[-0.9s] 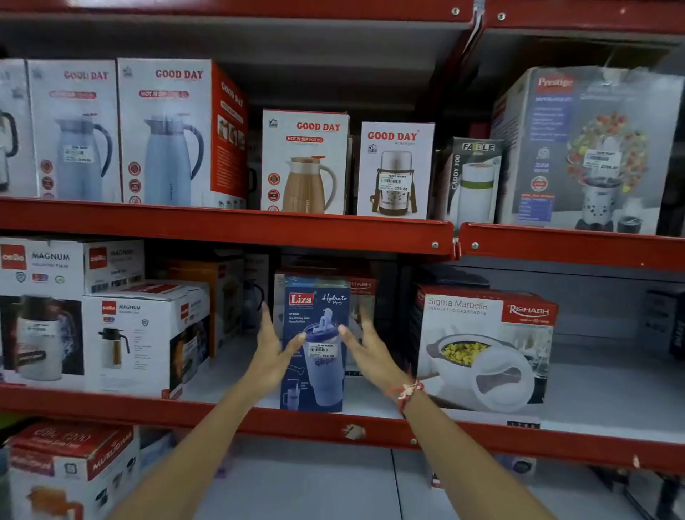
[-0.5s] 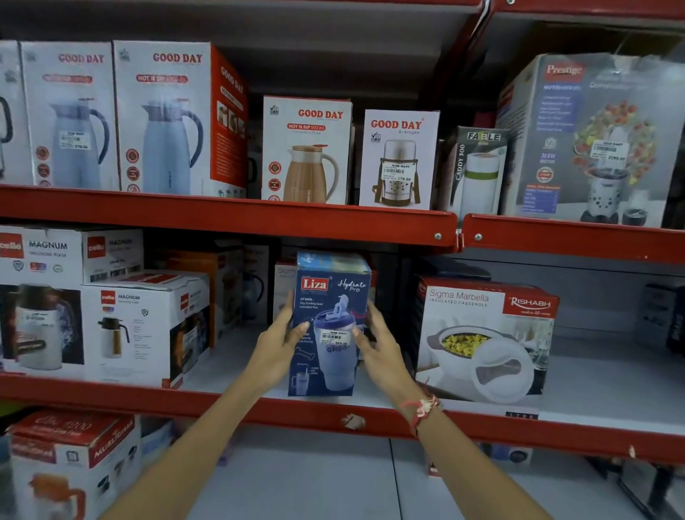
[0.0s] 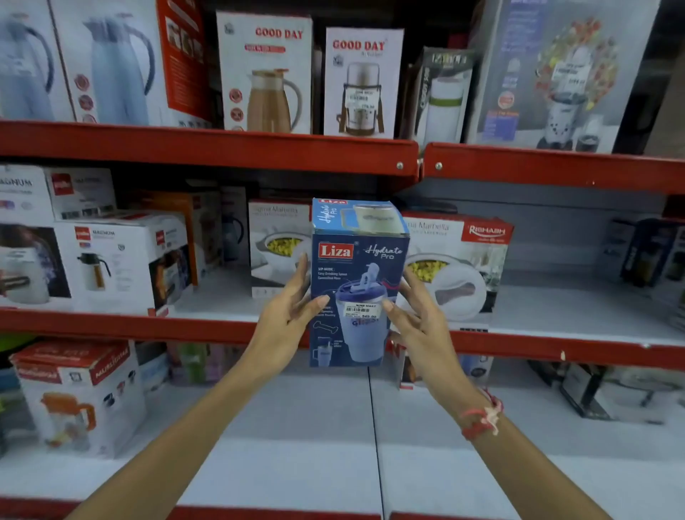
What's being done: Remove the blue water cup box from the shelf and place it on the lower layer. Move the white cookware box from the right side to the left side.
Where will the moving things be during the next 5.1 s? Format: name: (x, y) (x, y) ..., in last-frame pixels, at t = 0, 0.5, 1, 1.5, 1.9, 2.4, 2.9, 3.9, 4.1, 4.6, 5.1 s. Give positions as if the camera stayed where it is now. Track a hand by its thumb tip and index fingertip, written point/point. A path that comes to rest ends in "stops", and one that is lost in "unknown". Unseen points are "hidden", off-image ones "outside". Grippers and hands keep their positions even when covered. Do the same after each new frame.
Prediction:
blue Liza water cup box: (355, 285) (379, 411) (369, 429) (364, 419) stops
white Rishabh casserole box: (455, 268) (455, 268) (455, 268) (455, 268) (455, 268) (439, 272) (418, 259) (332, 260) (309, 252) (286, 265) (287, 266)
left hand: (323, 297)/(309, 253) (346, 433)/(342, 390) (350, 446)/(345, 424) (341, 449)/(326, 411) (372, 294)/(352, 275) (396, 276)/(386, 265) (365, 264)/(360, 259) (279, 264)/(281, 249) (263, 253)/(255, 223) (241, 271)/(235, 244) (246, 276)/(229, 249)
right hand: (382, 299)/(393, 262) (410, 430)/(416, 388) (391, 439)/(397, 416) (411, 423)/(405, 413) (468, 289)/(469, 282) (465, 273)/(480, 266) (456, 256)/(475, 231) (380, 264)/(396, 238) (354, 258)/(374, 232) (329, 276)/(349, 249) (333, 273)/(359, 247)

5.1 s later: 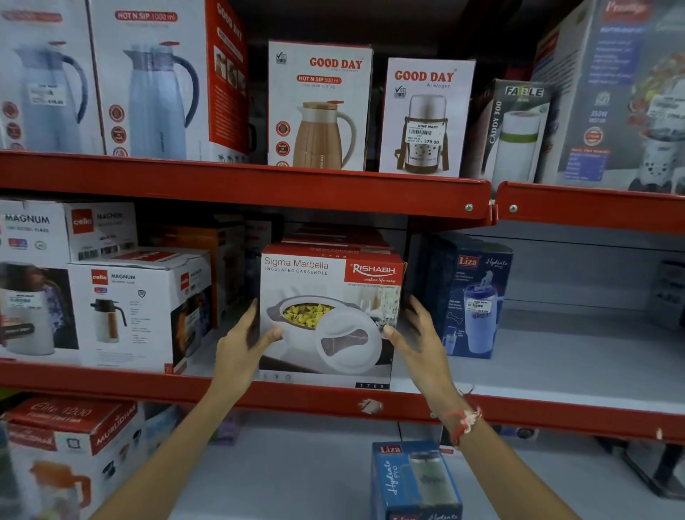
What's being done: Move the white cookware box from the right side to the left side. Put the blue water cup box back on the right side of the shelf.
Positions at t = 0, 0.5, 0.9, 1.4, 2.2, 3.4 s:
blue Liza water cup box: (415, 491) (415, 491) outside outside (557, 328) (505, 326)
left hand: (282, 328)/(262, 295) (344, 447)/(340, 420) outside/(369, 503) outside/(405, 499) (534, 302)/(510, 260) (483, 307)/(478, 299)
right hand: (384, 328)/(409, 295) (449, 451)/(446, 433) outside/(442, 499) outside/(477, 484) (611, 304)/(603, 243) (527, 309)/(525, 290)

